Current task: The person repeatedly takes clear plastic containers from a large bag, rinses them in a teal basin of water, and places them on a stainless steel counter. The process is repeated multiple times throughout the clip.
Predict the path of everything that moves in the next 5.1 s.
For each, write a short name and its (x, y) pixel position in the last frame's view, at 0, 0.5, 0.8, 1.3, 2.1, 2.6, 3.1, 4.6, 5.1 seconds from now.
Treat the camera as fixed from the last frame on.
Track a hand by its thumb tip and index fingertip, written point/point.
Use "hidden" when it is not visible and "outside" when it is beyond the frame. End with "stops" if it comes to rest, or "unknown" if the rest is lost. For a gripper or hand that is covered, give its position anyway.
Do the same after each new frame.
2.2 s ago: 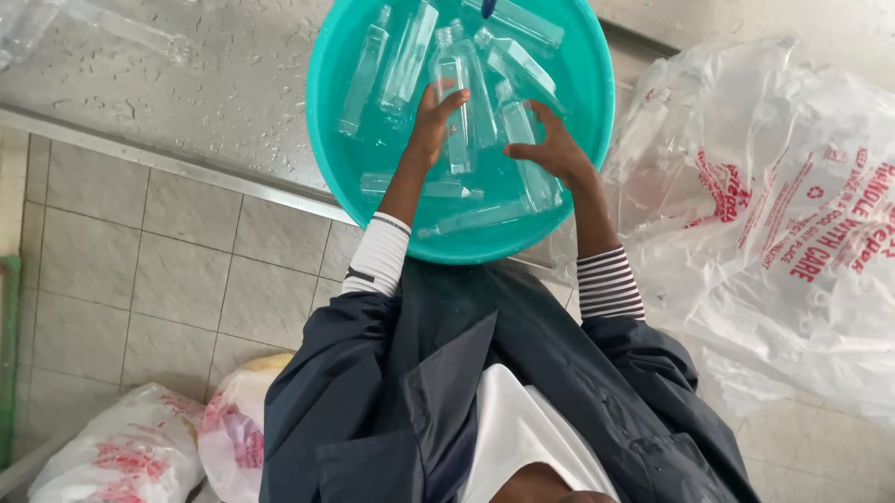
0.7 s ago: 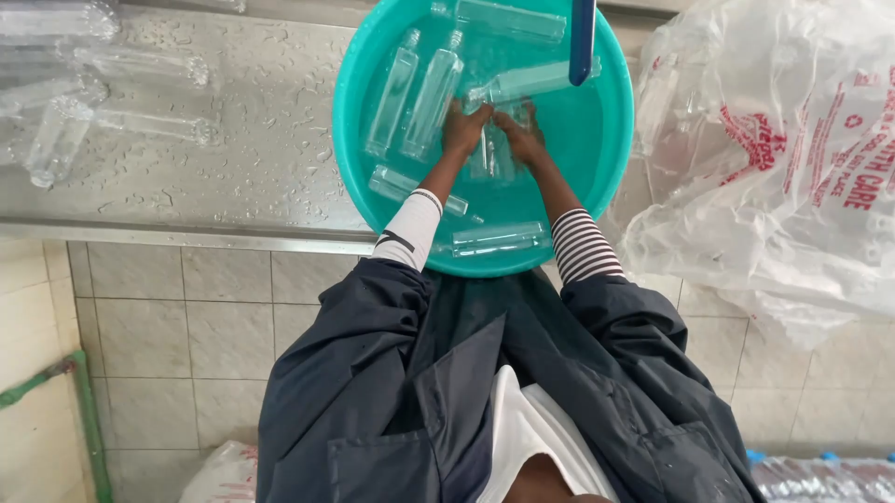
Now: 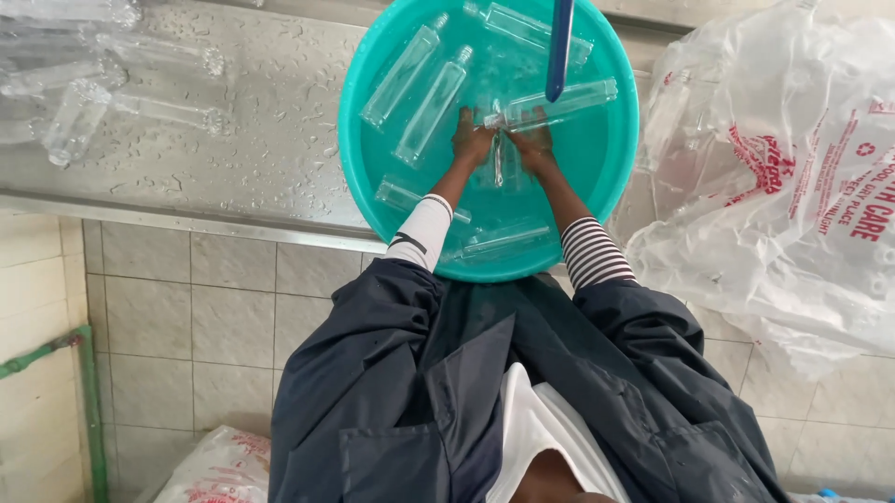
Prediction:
bunch of clear plastic bottles: (499, 147) (498, 150) (506, 140) (520, 87) (534, 103) (518, 123) (575, 122) (550, 118) (290, 172)
left hand: (502, 120)/(469, 105) (501, 113)/(468, 105) (508, 122)/(473, 120) (525, 125)/(463, 58) (535, 133)/(486, 71) (524, 110)/(485, 99) (493, 107)/(557, 92) (467, 112)/(521, 94) (252, 188)/(280, 149)
right hand: (509, 128)/(517, 111) (501, 117)/(512, 111) (540, 126)/(531, 102) (551, 124)/(570, 36) (552, 120)/(578, 45) (520, 102)/(525, 91) (522, 89)/(571, 70) (512, 81)/(570, 56) (267, 179)/(273, 94)

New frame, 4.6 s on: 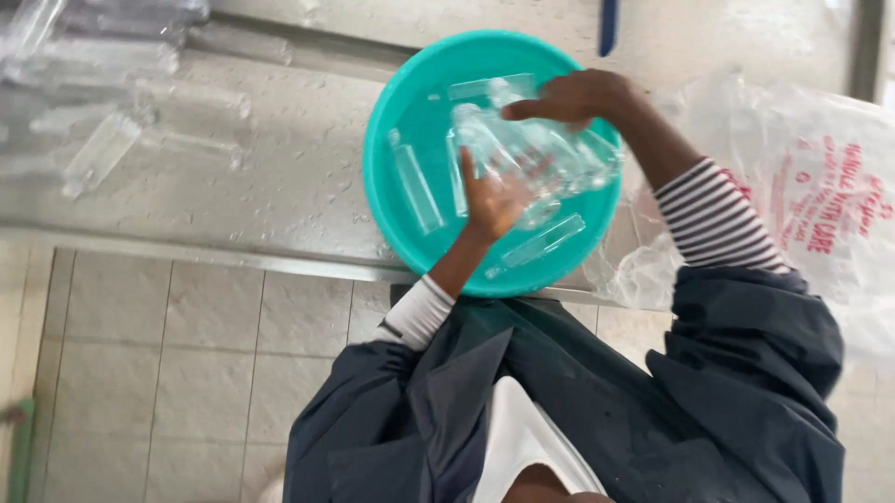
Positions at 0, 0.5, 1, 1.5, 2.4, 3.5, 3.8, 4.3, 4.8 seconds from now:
bunch of clear plastic bottles: (531, 154) (294, 205) (179, 141) hidden hidden hidden hidden hidden hidden
bunch of clear plastic bottles: hidden hidden hidden hidden hidden (597, 164) (603, 138) (517, 152) (527, 155)
left hand: (459, 152)/(505, 137) (254, 222)/(285, 186) (137, 186)/(163, 129) unknown
right hand: (501, 117)/(545, 105) (276, 206)/(286, 135) (307, 156)/(300, 112) (508, 166)/(519, 153) (537, 196)/(579, 152) (569, 168)/(598, 148) (580, 146)/(621, 114) (492, 137)/(511, 116) (508, 139)/(514, 118)

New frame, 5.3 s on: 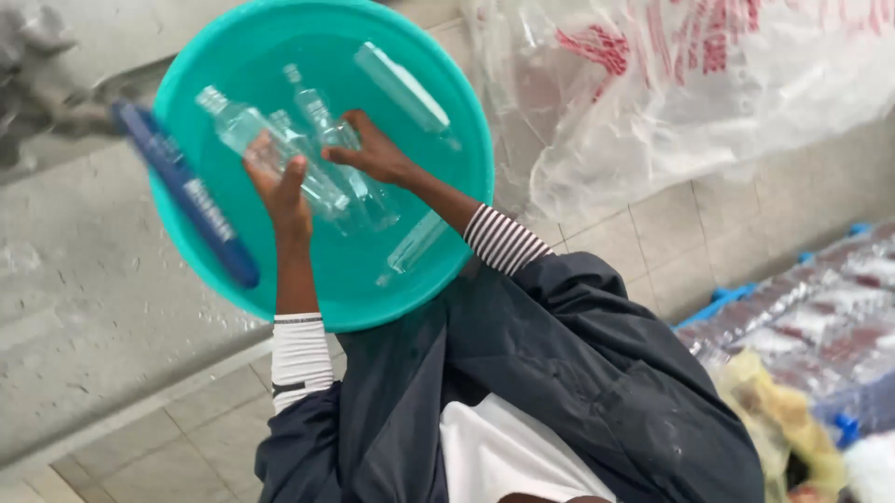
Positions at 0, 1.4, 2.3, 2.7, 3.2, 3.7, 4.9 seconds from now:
bunch of clear plastic bottles: (310, 156) (351, 154) (341, 163) (355, 169) (374, 174) (375, 197) (341, 222)
left hand: (307, 160)/(262, 143) (357, 141)/(292, 131) (337, 142)/(282, 137) (320, 152)/(273, 142) (340, 174)/(291, 142) (356, 174)/(273, 153) (314, 180)/(378, 144)
right hand: (320, 155)/(337, 117) (338, 123)/(362, 110) (328, 124)/(353, 101) (324, 157)/(344, 107) (362, 185)/(351, 99) (377, 163)/(348, 94) (273, 196)/(322, 125)

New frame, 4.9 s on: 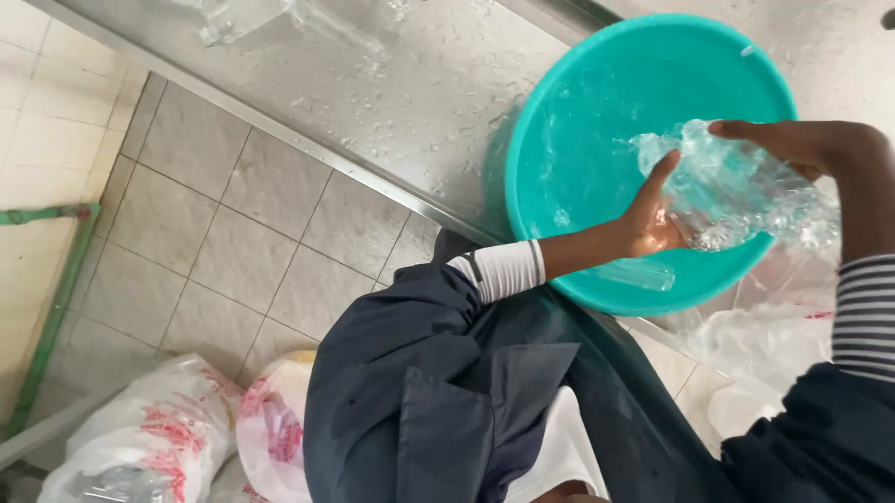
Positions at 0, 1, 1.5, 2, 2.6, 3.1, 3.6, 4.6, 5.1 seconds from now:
bunch of clear plastic bottles: (741, 189) (640, 121) (322, 80) outside hidden hidden hidden hidden hidden
clear square plastic bottle: (629, 272) (629, 272) (629, 272) (629, 272) (594, 224) (663, 164) (640, 142) (757, 143) (735, 177)
clear square plastic bottle: (740, 165) (740, 165) (740, 165) (740, 165) (740, 165) (635, 146) (615, 130) (616, 118) (667, 158)
left hand: (677, 149)/(728, 176) (594, 122)/(606, 100) (331, 115)/(343, 108) unknown
right hand: (707, 127)/(752, 126) (639, 65)/(662, 57) (337, 85)/(344, 33) (603, 112)/(601, 97) (561, 235)/(576, 197) (688, 155)/(692, 149) (646, 124)/(669, 115) (785, 143)/(781, 134) (738, 146)/(674, 163)

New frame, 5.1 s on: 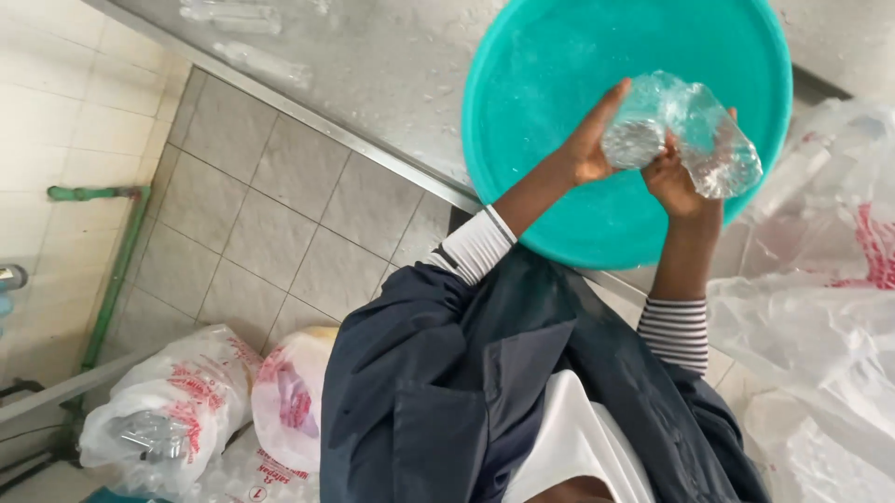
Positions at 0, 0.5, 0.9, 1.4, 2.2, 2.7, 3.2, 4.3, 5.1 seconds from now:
clear square plastic bottle: (713, 140) (579, 74) (335, 3) hidden hidden hidden hidden hidden hidden
clear square plastic bottle: (640, 123) (507, 55) (294, 15) hidden hidden hidden hidden hidden hidden
large clear plastic bag with red print: (825, 279) (825, 279) (825, 279) (825, 279) outside outside outside outside outside
left hand: (628, 83)/(658, 106) (514, 41)/(551, 62) (278, 24)/(309, 2) outside outside (809, 121)/(808, 116) outside (806, 213)/(760, 148) (829, 268)/(797, 241)
right hand: (710, 104)/(638, 123) (624, 50)/(589, 70) (488, 81)/(493, 53) (666, 177)/(703, 157) outside outside outside outside (811, 201)/(861, 157)

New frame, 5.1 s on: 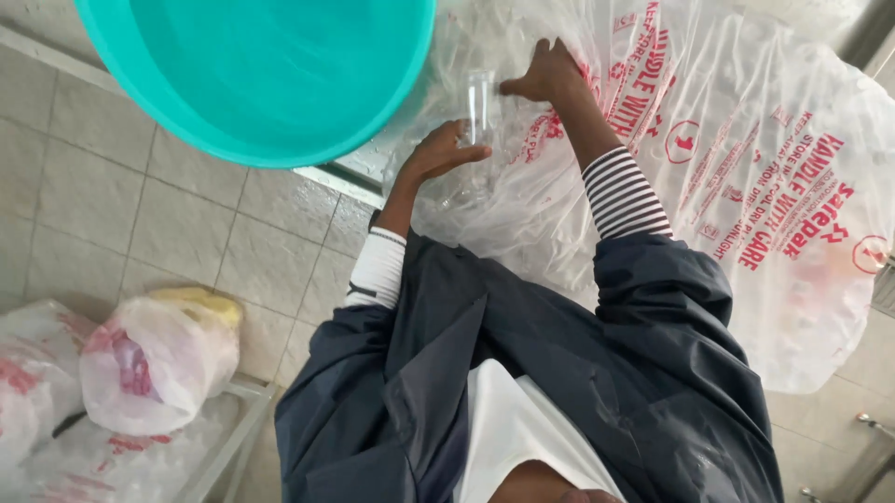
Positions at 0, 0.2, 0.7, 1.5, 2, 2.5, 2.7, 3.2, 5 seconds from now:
large clear plastic bag with red print: (671, 175) (662, 181) (661, 173) (595, 175) stops
bunch of clear plastic bottles: (477, 126) (450, 107) (461, 77) (225, 29) (258, 83) stops
bunch of clear plastic bottles: hidden hidden hidden hidden (463, 137) (448, 134) (455, 118) (484, 90) outside
left hand: (490, 151)/(485, 130) (458, 103)/(467, 94) (463, 67)/(479, 63) (239, 6)/outside (435, 161)/(402, 126) (446, 167)/(430, 149) (474, 154)/(437, 149) (463, 120)/(428, 80) outside
right hand: (499, 89)/(544, 40) (507, 86)/(549, 71) (505, 73)/(548, 84) (411, 58)/(413, 35) (511, 168)/(513, 122) (482, 158)/(454, 88) (486, 146)/(477, 72) (503, 141)/(505, 24) outside

